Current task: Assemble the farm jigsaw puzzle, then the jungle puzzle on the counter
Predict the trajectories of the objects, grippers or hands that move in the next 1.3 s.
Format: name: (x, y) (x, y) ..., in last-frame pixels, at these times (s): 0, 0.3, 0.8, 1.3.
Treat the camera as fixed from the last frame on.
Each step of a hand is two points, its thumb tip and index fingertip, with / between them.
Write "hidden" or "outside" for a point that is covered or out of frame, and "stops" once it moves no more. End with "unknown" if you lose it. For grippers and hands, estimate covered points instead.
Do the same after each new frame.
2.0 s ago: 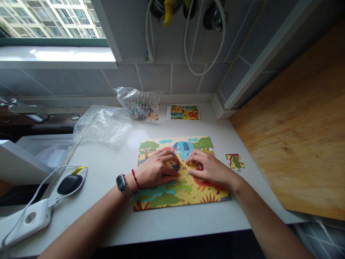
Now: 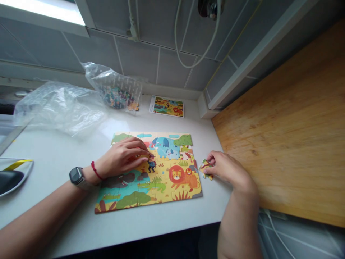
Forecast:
green and yellow jigsaw piece: (206, 169) (206, 169) (195, 151) (187, 152)
right hand: (206, 171)/(208, 164) (204, 166)/(208, 162) (196, 143)/(197, 141) (186, 148)/(192, 145)

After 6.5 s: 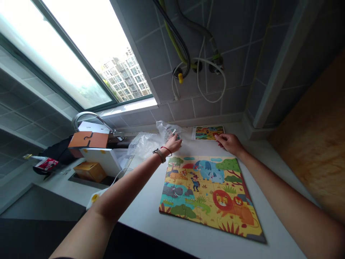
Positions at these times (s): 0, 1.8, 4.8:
clear printed plastic bag: (169, 132) (147, 137) (154, 135)
bunch of loose jigsaw pieces: (173, 137) (157, 140) (151, 144)
left hand: (183, 139)/(182, 135) (163, 146)/(156, 137) (168, 148)/(166, 139)
right hand: (213, 135)/(217, 143) (163, 142)/(164, 133) (166, 134)/(167, 131)

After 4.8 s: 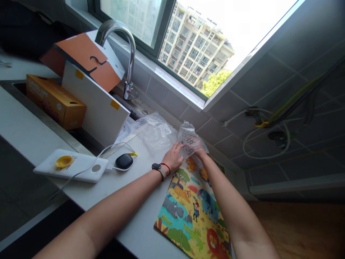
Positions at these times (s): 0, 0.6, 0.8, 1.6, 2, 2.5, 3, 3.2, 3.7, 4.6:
bunch of loose jigsaw pieces: (192, 153) (202, 167) (216, 171) stops
dark blue jigsaw piece: hidden hidden hidden hidden (183, 155) (199, 157) (204, 156) (197, 160) (196, 160) (235, 199)
left hand: (182, 156)/(184, 145) (181, 161)/(186, 162) (180, 160)/(185, 161) (180, 159)/(187, 156) (180, 159)/(187, 152) (181, 159)/(187, 154) (181, 159)/(186, 159) stops
right hand: (184, 139)/(185, 137) (194, 161)/(195, 160) (191, 162)/(190, 158) (188, 159)/(187, 157) (191, 159)/(188, 153) (200, 159)/(198, 152) (198, 157)/(201, 148) (194, 161)/(196, 154) (194, 163)/(194, 157) (233, 195)/(234, 191)

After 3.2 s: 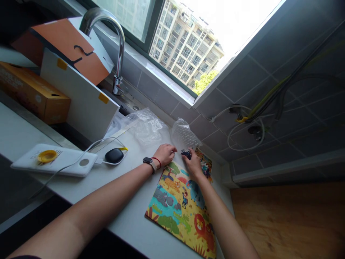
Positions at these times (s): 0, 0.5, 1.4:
dark blue jigsaw piece: (187, 154) (186, 154) (220, 187)
right hand: (184, 155)/(186, 148) (184, 156)/(184, 151) (218, 183)/(220, 180)

